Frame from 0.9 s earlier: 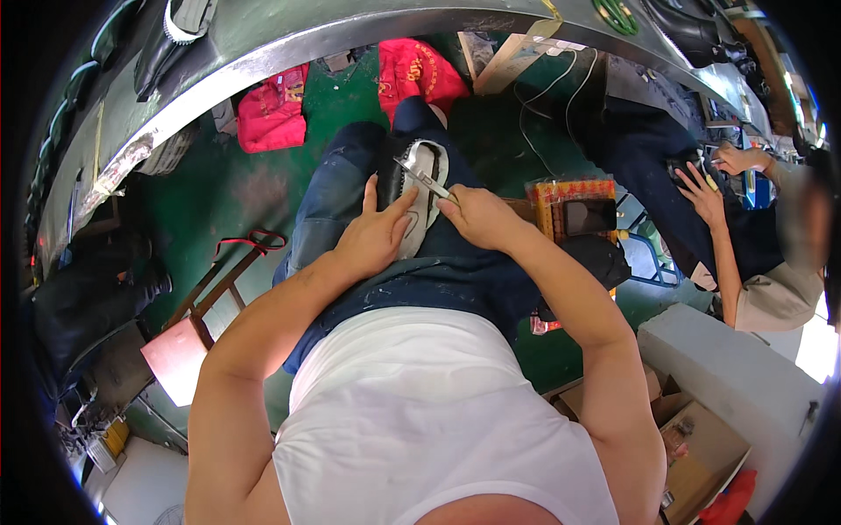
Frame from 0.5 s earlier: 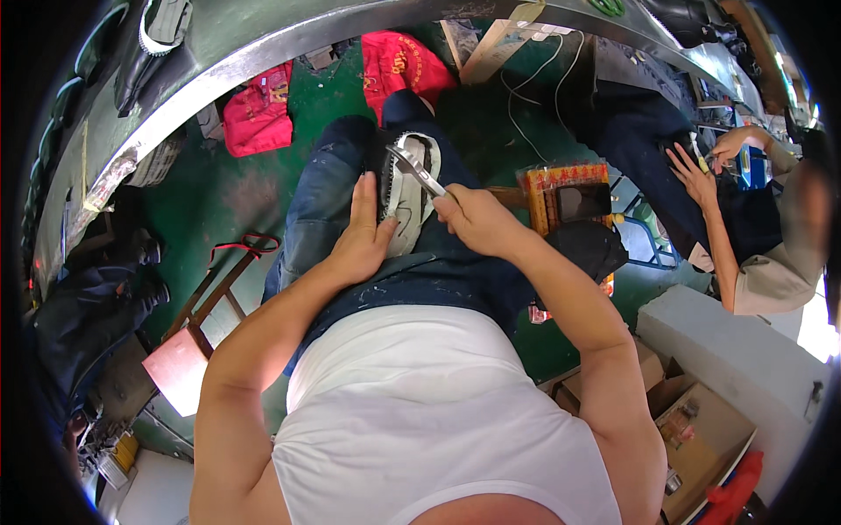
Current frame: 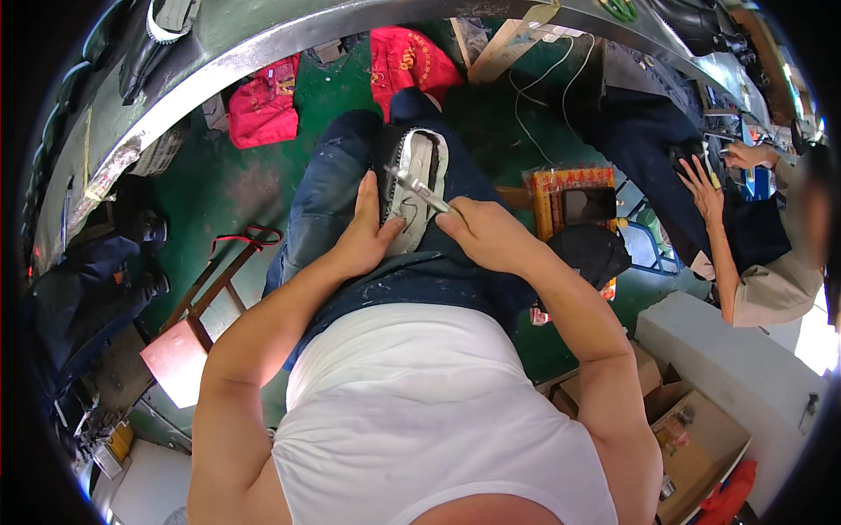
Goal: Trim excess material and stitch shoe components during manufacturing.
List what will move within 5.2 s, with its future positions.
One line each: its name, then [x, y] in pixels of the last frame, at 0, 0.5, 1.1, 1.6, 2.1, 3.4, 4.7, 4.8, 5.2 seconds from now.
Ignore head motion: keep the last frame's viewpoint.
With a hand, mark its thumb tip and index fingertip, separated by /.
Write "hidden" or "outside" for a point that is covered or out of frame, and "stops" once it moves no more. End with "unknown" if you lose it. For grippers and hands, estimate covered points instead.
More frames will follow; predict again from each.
black shoe with white insole: [411, 189] [407, 192] [407, 189] [408, 184] [411, 186] [398, 174] [389, 225] [394, 225] [390, 213]
metal lasting pliers with yellow handles: [432, 199] [424, 208] [431, 217] [432, 220] [460, 199] [508, 195] [458, 227] [458, 232] [535, 171]
left hand: [400, 219]/[369, 173] [380, 196]/[373, 180] [400, 229]/[373, 181] [375, 190]/[373, 174] [397, 208]/[401, 174] [381, 215]/[360, 131] [359, 256]/[364, 195] [368, 248]/[370, 190] [340, 247]/[347, 173]
right hand: [441, 220]/[453, 220] [434, 234]/[437, 221] [442, 235]/[446, 224] [435, 242]/[441, 230] [462, 240]/[472, 243] [497, 221]/[495, 217] [475, 253]/[492, 258] [481, 259]/[500, 259] [539, 208]/[532, 209]

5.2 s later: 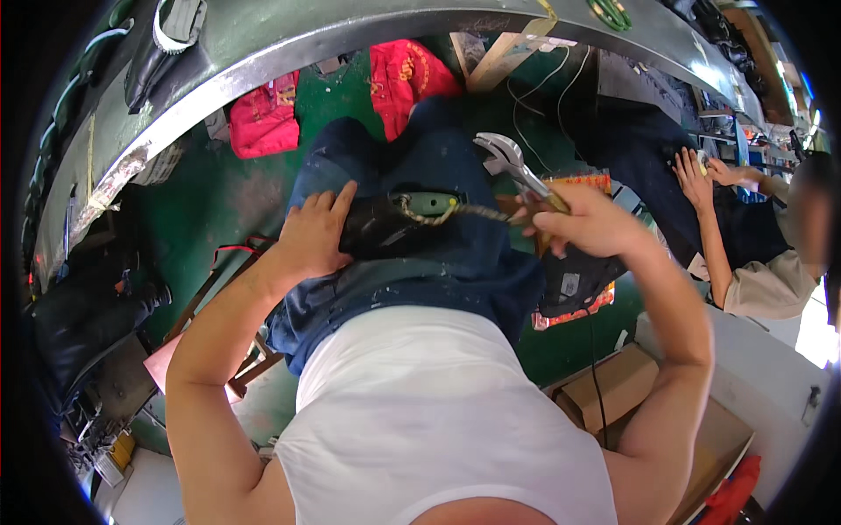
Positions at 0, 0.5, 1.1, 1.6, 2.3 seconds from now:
black shoe with white insole: [392, 224] [421, 208] [409, 195] [417, 202] [426, 201]
metal lasting pliers with yellow handles: [531, 181] [454, 170] [495, 196] [448, 223] [460, 225]
left hand: [344, 259]/[349, 187] [443, 260]/[431, 221] [410, 121]/[435, 147] [397, 202]/[392, 185] [407, 230]/[406, 223]
right hand: [536, 217]/[529, 218] [441, 193]/[443, 194] [482, 219]/[482, 213] [459, 247]/[450, 251] [478, 257]/[495, 249]

